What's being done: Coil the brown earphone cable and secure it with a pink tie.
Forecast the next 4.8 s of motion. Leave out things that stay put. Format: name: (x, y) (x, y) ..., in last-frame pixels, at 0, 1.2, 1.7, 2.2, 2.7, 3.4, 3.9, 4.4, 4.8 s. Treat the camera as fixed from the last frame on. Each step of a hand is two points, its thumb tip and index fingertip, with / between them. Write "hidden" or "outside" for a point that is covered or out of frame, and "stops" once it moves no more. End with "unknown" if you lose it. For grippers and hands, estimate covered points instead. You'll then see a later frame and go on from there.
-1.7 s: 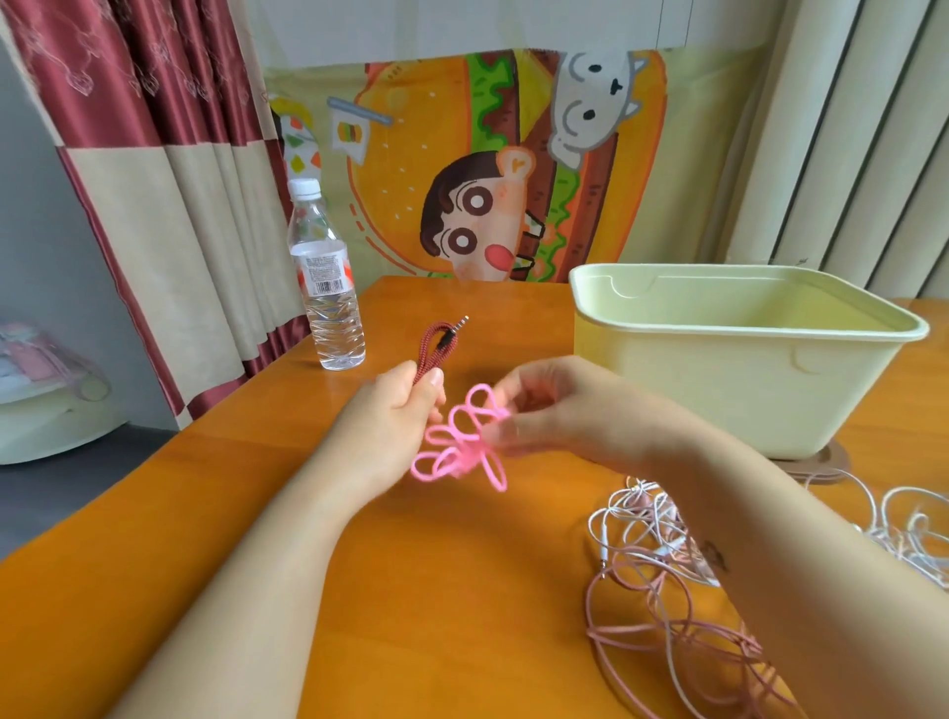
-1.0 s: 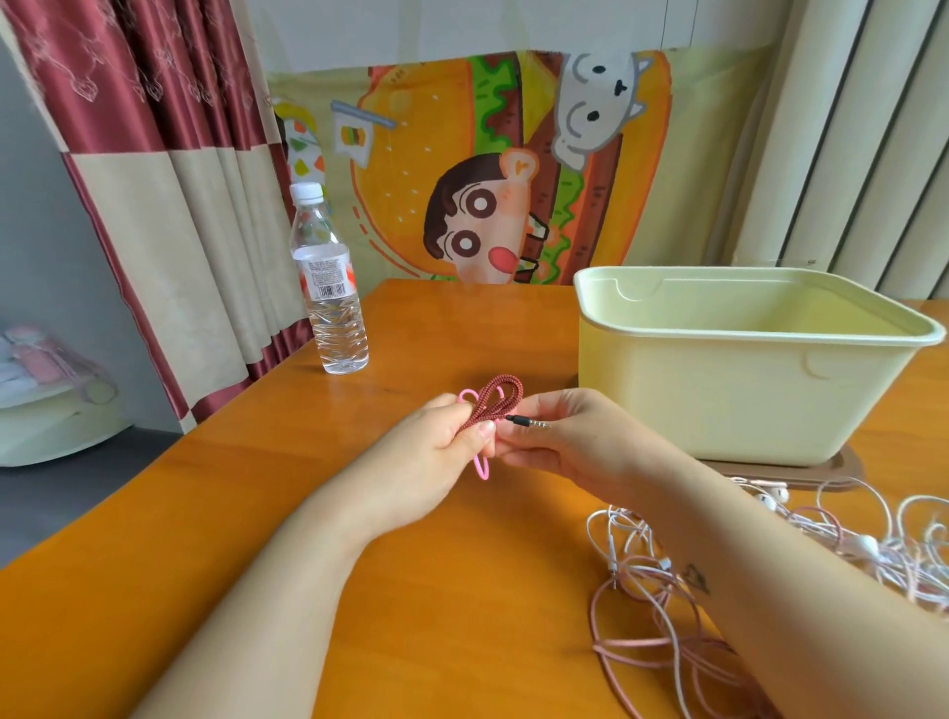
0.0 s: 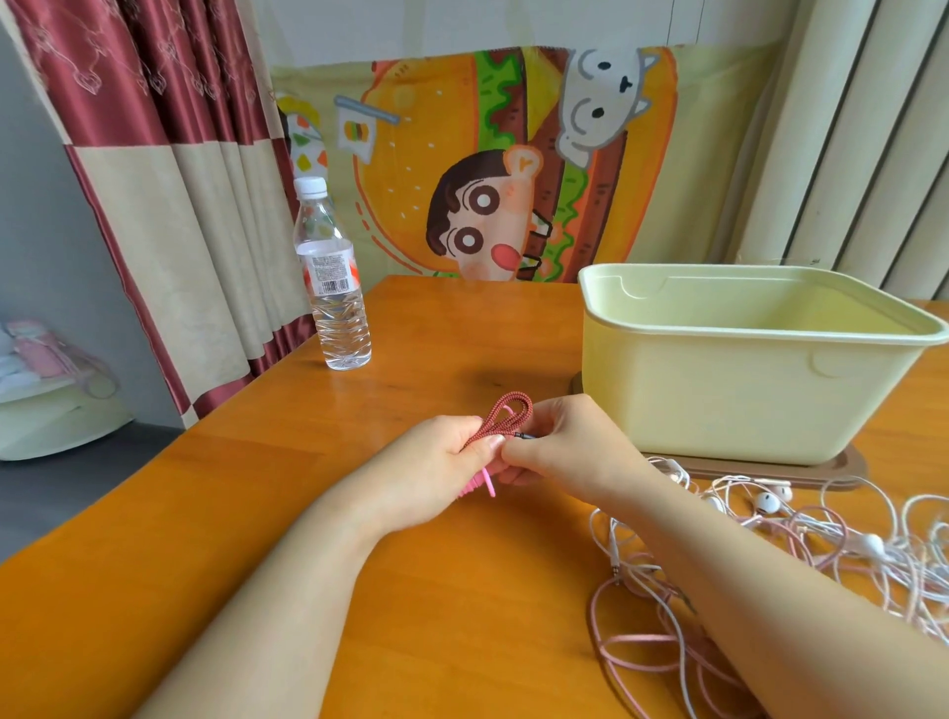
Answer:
brown earphone cable: (504, 418) (391, 330) (464, 414) (440, 415) (429, 390) (419, 401) (413, 413) (426, 362) (418, 350)
single pink cable tie: hidden (465, 288) (428, 308) (472, 357) (460, 390) (446, 411) (448, 418) (439, 395) (416, 374)
bunch of pink cable ties: (480, 474) (408, 480) stops
left hand: (504, 431)/(503, 469) (399, 320)/(421, 361) (479, 381)/(481, 413) (449, 368)/(462, 398) (451, 370)/(447, 398) (435, 383)/(428, 417) (426, 394)/(422, 428) (427, 365)/(437, 414) (415, 350)/(413, 396)
right hand: (502, 452)/(495, 460) (438, 313)/(441, 308) (418, 333)/(433, 334) (445, 358)/(422, 364) (490, 296)/(456, 284) (438, 413)/(418, 417) (435, 393)/(430, 430) (429, 365)/(451, 406) (438, 378)/(416, 393)

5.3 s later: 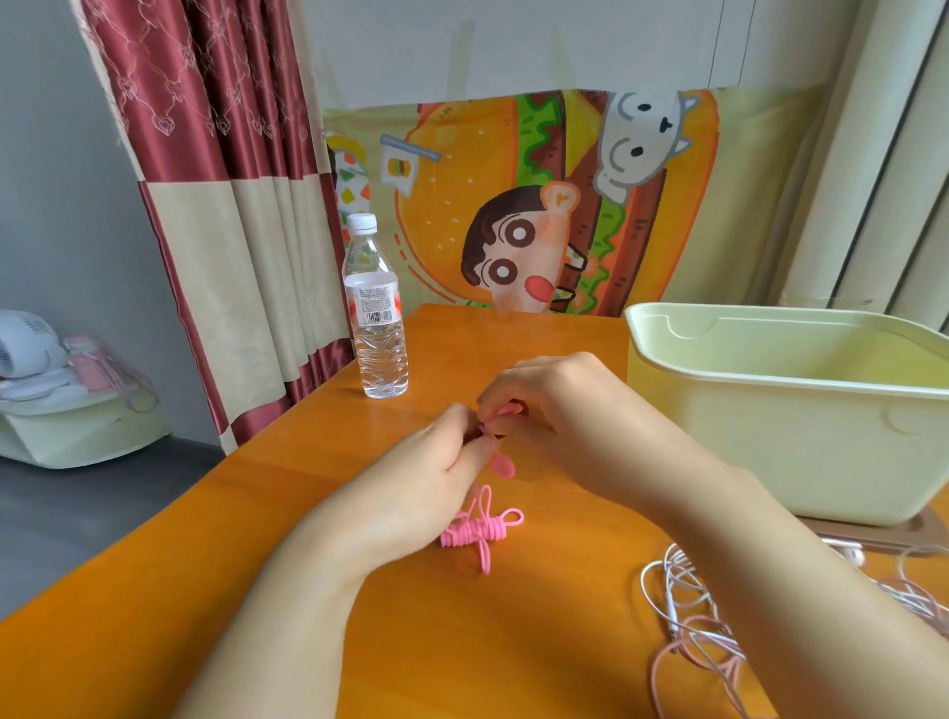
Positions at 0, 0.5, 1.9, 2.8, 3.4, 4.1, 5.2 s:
brown earphone cable: (477, 430) (538, 455) (480, 371) (454, 401) (470, 408) (460, 410) (479, 429)
single pink cable tie: (501, 445) (532, 453) (488, 383) (472, 376) (492, 392) (481, 389) (503, 415)
left hand: (502, 423)/(508, 454) (538, 459)/(534, 436) (486, 383)/(491, 354) (471, 371)/(489, 365) (482, 377)/(497, 378) (469, 374)/(481, 371) (507, 388)/(505, 380)
right hand: (490, 415)/(476, 421) (525, 432)/(526, 435) (501, 407)/(476, 383) (475, 376)/(464, 378) (487, 376)/(475, 385) (473, 397)/(474, 393) (498, 364)/(496, 377)

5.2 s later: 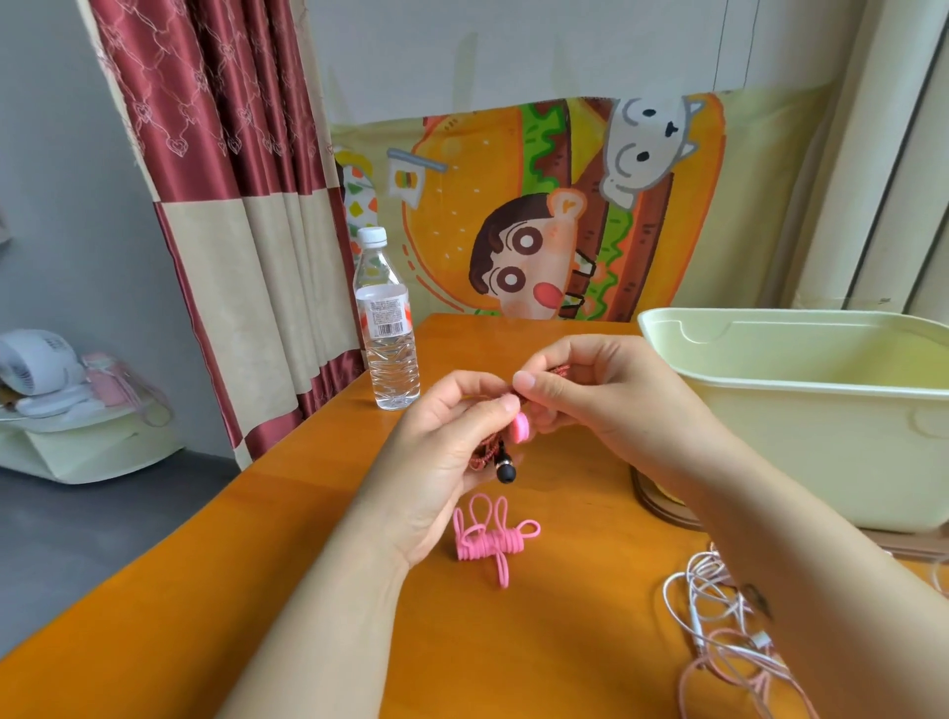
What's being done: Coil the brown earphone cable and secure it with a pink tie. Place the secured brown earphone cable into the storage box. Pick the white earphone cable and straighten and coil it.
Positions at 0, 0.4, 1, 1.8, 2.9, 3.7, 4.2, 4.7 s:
brown earphone cable: (495, 442) (513, 434) hidden hidden hidden hidden hidden hidden
single pink cable tie: (519, 427) (536, 415) hidden hidden hidden hidden hidden hidden
white earphone cable: hidden hidden hidden (866, 693) (948, 66) outside outside outside
left hand: (523, 400)/(520, 391) (528, 382)/(535, 387) (683, 569)/(688, 558) (806, 689)/(842, 710) outside/(890, 94) outside outside unknown
right hand: (513, 375)/(511, 388) (532, 369)/(532, 381) (758, 325)/(761, 333) outside outside unknown

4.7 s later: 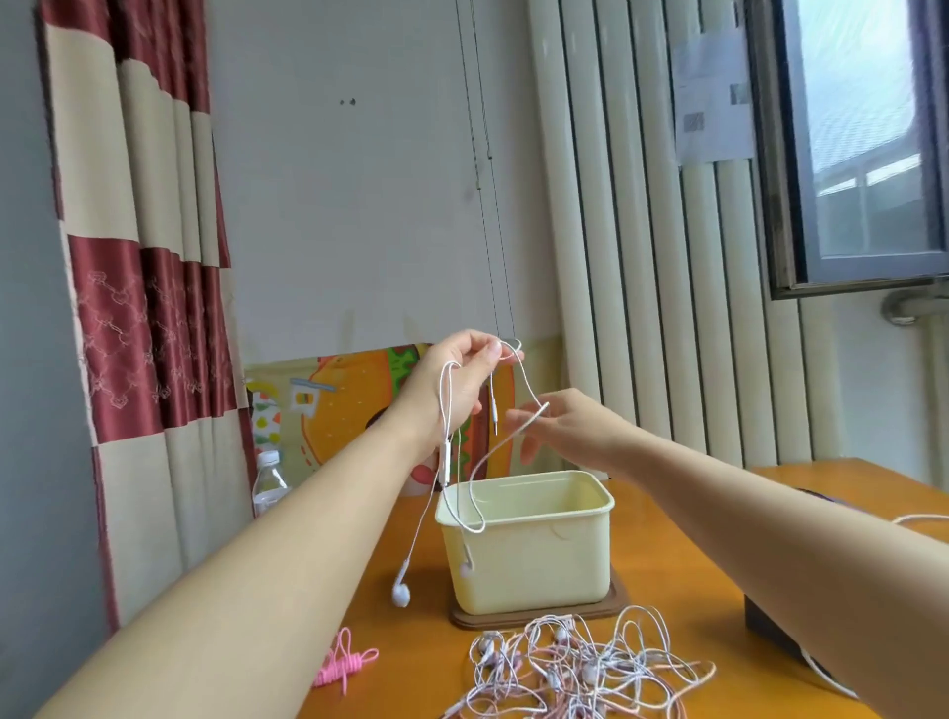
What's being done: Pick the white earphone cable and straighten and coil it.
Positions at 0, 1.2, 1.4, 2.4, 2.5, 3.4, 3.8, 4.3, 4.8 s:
white earphone cable: (457, 445) (265, 677) (310, 664) (322, 611) (321, 600) (343, 510) (300, 525) (306, 609) (415, 590)
tangled pile of white and pink earphones: (575, 667) outside outside (590, 697) stops
left hand: (493, 342)/(510, 354) (293, 574)/(298, 583) (327, 561)/(335, 566) (296, 501)/(315, 494) (288, 503)/(306, 495) (291, 524)/(295, 545) (266, 460)/(277, 454) (302, 560)/(320, 553) (417, 554)/(437, 578)
right hand: (502, 415)/(507, 437) outside outside (454, 531)/(449, 552) (445, 550)/(446, 550) (435, 478)/(417, 505) (420, 563)/(413, 595) (369, 607)/(371, 644) (404, 484)/(410, 510)

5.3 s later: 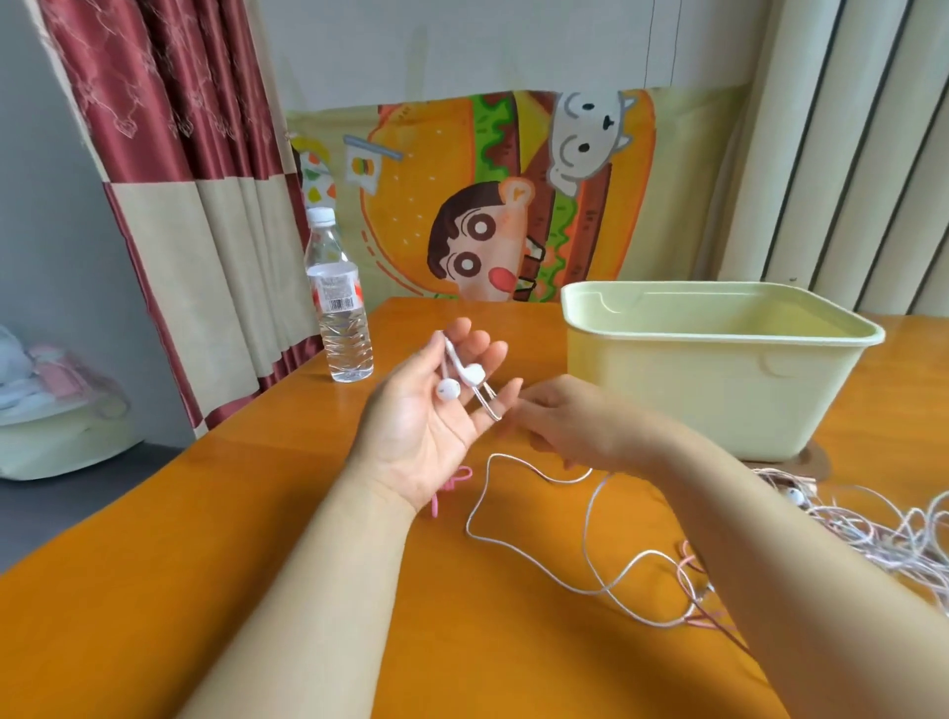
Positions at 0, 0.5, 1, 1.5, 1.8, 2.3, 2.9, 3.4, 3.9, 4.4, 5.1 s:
white earphone cable: (470, 383) (457, 388) (518, 425) (545, 426) (474, 375) (516, 425) (465, 390) (395, 379) (465, 386) (463, 389) (517, 409)
left hand: (451, 328)/(473, 324) (437, 334)/(463, 328) (521, 365)/(546, 406) (542, 371)/(585, 400) (451, 323)/(490, 303) (515, 371)/(558, 401) (433, 335)/(476, 332) (361, 351)/(388, 324) (436, 348)/(478, 342) (438, 354)/(477, 345) (508, 347)/(561, 357)
right hand: (501, 395)/(508, 444) (508, 439)/(494, 483) (533, 341)/(541, 386) (551, 304)/(557, 348) (507, 405)/(522, 445) (539, 313)/(540, 367) (511, 404)/(501, 437) (520, 407)/(516, 462) (528, 341)/(534, 396) (516, 397)/(538, 467) (545, 360)/(572, 404)

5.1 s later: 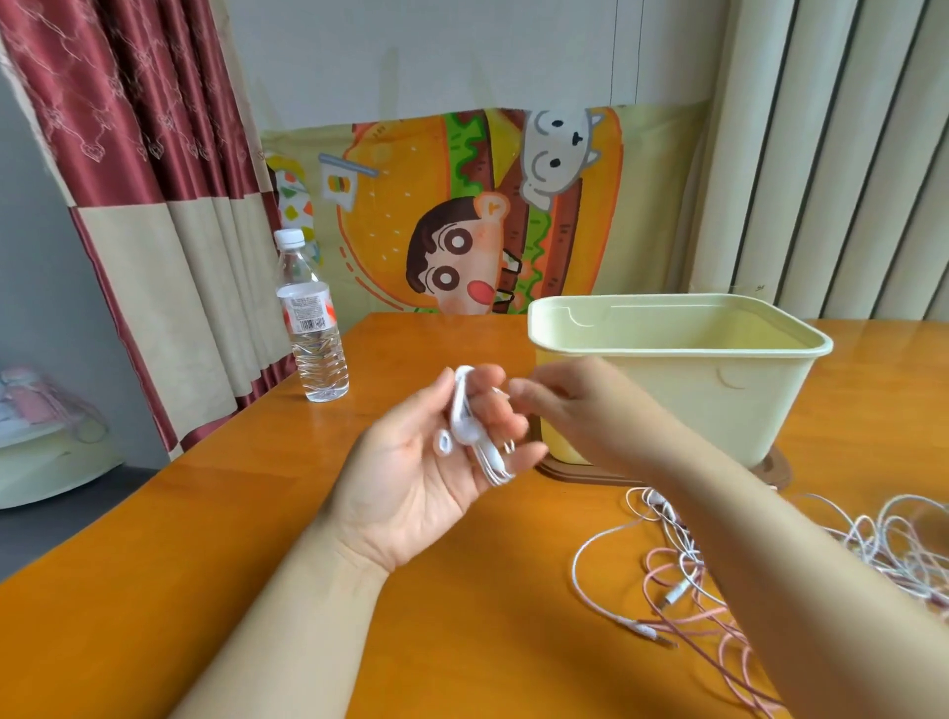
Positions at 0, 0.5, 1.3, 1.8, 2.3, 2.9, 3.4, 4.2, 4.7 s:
white earphone cable: (473, 431) (464, 430) (431, 401) (489, 458) (481, 445) (485, 429) (484, 440) (484, 457) (494, 409)
left hand: (462, 370)/(508, 381) (459, 380)/(512, 399) (406, 352)/(449, 342) (497, 392)/(539, 442) (482, 381)/(482, 429) (461, 381)/(478, 422) (479, 389)/(502, 439) (495, 419)/(525, 456) (502, 403)/(487, 414)
right hand: (504, 379)/(530, 424) (467, 430)/(482, 478) (471, 445)/(465, 481) (497, 405)/(509, 431) (485, 388)/(475, 411) (491, 414)/(501, 426) (477, 431)/(490, 428) (476, 416)/(481, 428) (481, 383)/(484, 402)

